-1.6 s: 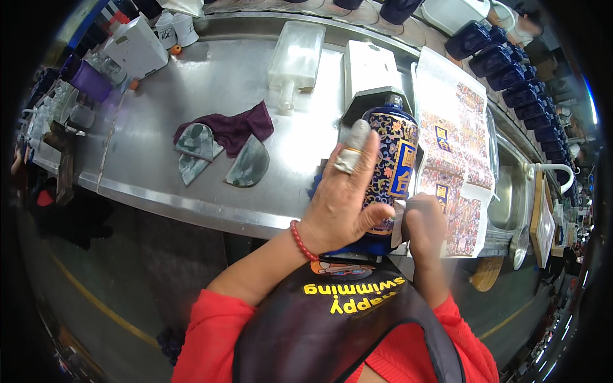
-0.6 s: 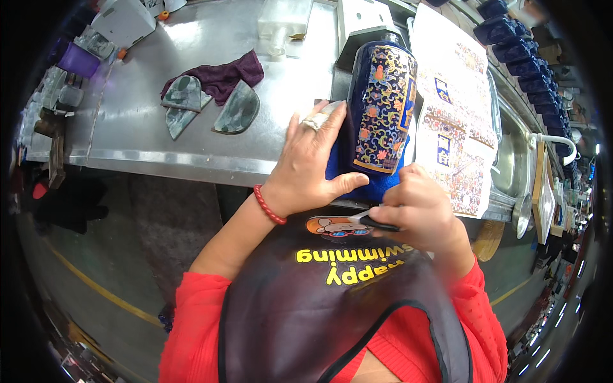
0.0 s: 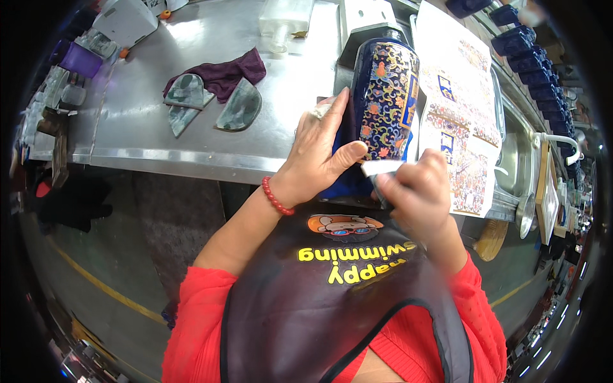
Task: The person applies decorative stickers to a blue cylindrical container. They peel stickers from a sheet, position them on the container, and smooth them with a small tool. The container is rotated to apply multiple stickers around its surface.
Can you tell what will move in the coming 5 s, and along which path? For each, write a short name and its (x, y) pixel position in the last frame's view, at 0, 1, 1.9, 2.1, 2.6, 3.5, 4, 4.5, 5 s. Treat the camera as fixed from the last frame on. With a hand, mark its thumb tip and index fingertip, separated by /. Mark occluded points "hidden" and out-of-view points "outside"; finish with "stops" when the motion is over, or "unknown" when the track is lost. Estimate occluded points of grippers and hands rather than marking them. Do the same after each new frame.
black squeegee with pale edge: (381, 179) (421, 137) (422, 77) (451, 95) (443, 78) hidden hidden hidden hidden
left hand: (367, 156)/(340, 92) (376, 172)/(354, 94) (383, 174)/(370, 98) (374, 174)/(360, 93) (384, 171)/(365, 70) (380, 176)/(392, 97) (372, 175)/(382, 87) (364, 171)/(395, 99) (361, 171)/(394, 94)
right hand: (386, 189)/(385, 178) (432, 122)/(431, 106) (429, 57)/(422, 46) (456, 76)/(450, 68) (443, 83)/(444, 61) (413, 109)/(414, 68) (417, 115)/(414, 72) (403, 160)/(396, 130) (392, 187)/(382, 165)

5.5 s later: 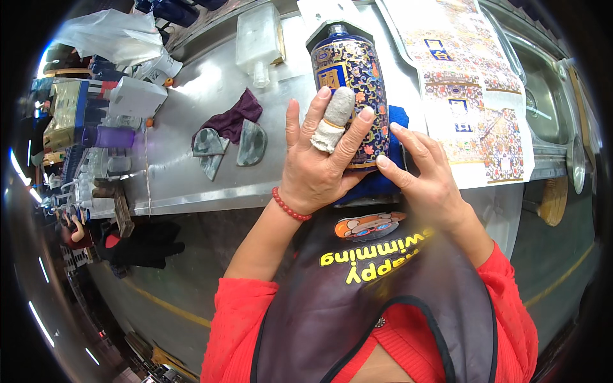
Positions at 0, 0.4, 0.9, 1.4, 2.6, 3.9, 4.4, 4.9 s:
black squeegee with pale edge: hidden hidden (396, 131) (407, 141) (399, 140) stops
left hand: (372, 165)/(372, 110) (366, 162)/(380, 135) (364, 163)/(351, 112) (355, 161)/(371, 137) (373, 190)/(364, 135) (392, 173)/(369, 103) (395, 137)/(368, 63) (376, 126)/(339, 49)
right hand: (404, 175)/(379, 160) (410, 174)/(389, 156) (396, 110)/(397, 100) (407, 126)/(405, 118) (398, 127)/(398, 117) stops

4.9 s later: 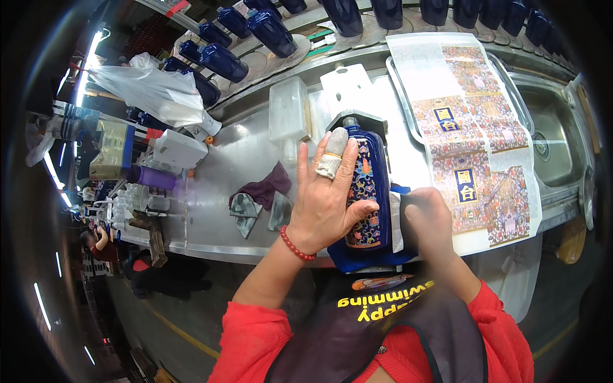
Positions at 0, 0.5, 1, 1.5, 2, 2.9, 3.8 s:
black squeegee with pale edge: (403, 218) (409, 200) (389, 171) (367, 110) (399, 129) (387, 166) (421, 214)
left hand: (379, 211)/(351, 142) (387, 213)/(356, 141) (370, 240)/(332, 192) (384, 242)/(338, 195) (366, 248)/(337, 172) (350, 194)/(339, 147) (385, 264)/(389, 226)
right hand: (406, 207)/(408, 197) (405, 190)/(406, 176) (392, 158)/(390, 142) (360, 121)/(356, 111) (391, 116)/(389, 104) (380, 155)/(383, 141) (417, 223)/(413, 209)

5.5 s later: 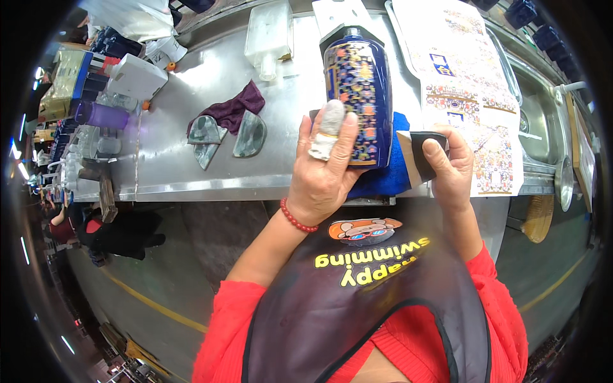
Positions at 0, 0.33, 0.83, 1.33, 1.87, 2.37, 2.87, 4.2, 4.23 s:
blue ceramic bottle: (358, 101) (359, 102) (360, 100) (362, 94) (359, 101) (357, 98) (352, 99) (329, 105) (329, 104)
black squeegee with pale edge: (420, 156) (404, 156) (399, 158) (394, 162) (397, 159) (398, 160) (493, 115) hidden hidden
left hand: (364, 165)/(361, 116) (364, 178)/(357, 132) (370, 159)/(332, 81) (381, 138)/(355, 52) (372, 208)/(351, 119) (380, 197)/(378, 143) (360, 166)/(368, 115) (343, 169)/(307, 115) (344, 167)/(307, 113)
right hand: (423, 141)/(421, 135) (402, 140)/(401, 133) (399, 141)/(397, 141) (395, 144)/(397, 142) (398, 142)/(396, 139) (397, 144)/(395, 140) (501, 101)/(491, 84) (515, 87)/(513, 87) (518, 104)/(516, 103)

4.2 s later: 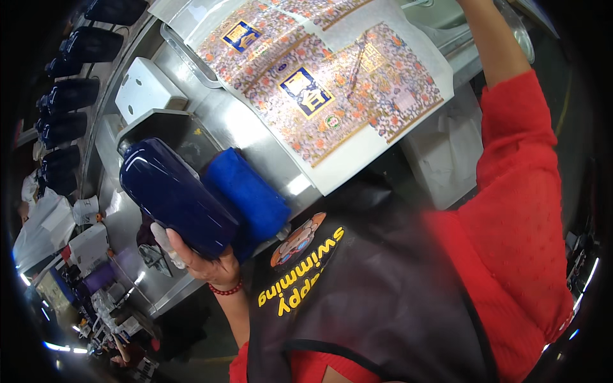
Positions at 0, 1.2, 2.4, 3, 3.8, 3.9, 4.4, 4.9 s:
blue ceramic bottle: (178, 196) (178, 199) (177, 195) (186, 179) (158, 216) stops
floral decal with gold characters: (393, 81) (392, 86) hidden (178, 102) (173, 341) (170, 337) (174, 303) (172, 289)
left hand: (226, 236)/(166, 230) (264, 235)/(214, 215) (216, 251)/(162, 228) (242, 218)/(165, 214) (181, 303)/(155, 290) (162, 304)/(134, 274) (185, 274)/(176, 262) (179, 274)/(164, 274)
right hand: outside (364, 39)/(365, 32) unknown

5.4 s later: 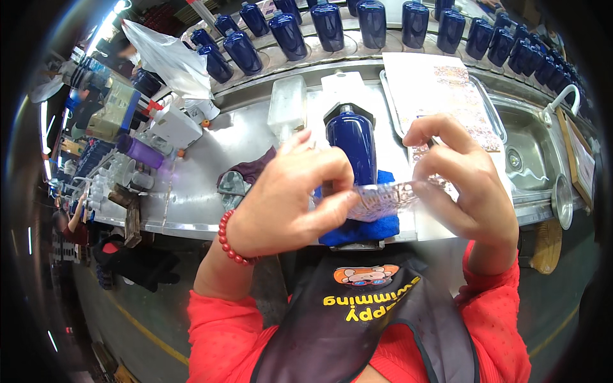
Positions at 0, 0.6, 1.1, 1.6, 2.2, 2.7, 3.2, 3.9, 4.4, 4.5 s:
floral decal with gold characters: (383, 199) (354, 173) (355, 171) (352, 166) (352, 168) (361, 165) (363, 164) stops
left hand: (348, 199)/(335, 194) (340, 133)/(330, 140) (335, 130)/(327, 136) (348, 179)/(332, 139) (358, 201)/(341, 149) (355, 221)/(322, 167) (361, 222)/(334, 170) (374, 214)/(354, 167) stops
right hand: (422, 185)/(427, 180) (378, 139)/(387, 137) (384, 131)/(389, 140) (376, 178)/(377, 137) (372, 197)/(373, 150) (380, 191)/(384, 142) (378, 190)/(382, 139) (376, 190)/(378, 138) (378, 182)/(378, 133) (375, 172)/(374, 126)

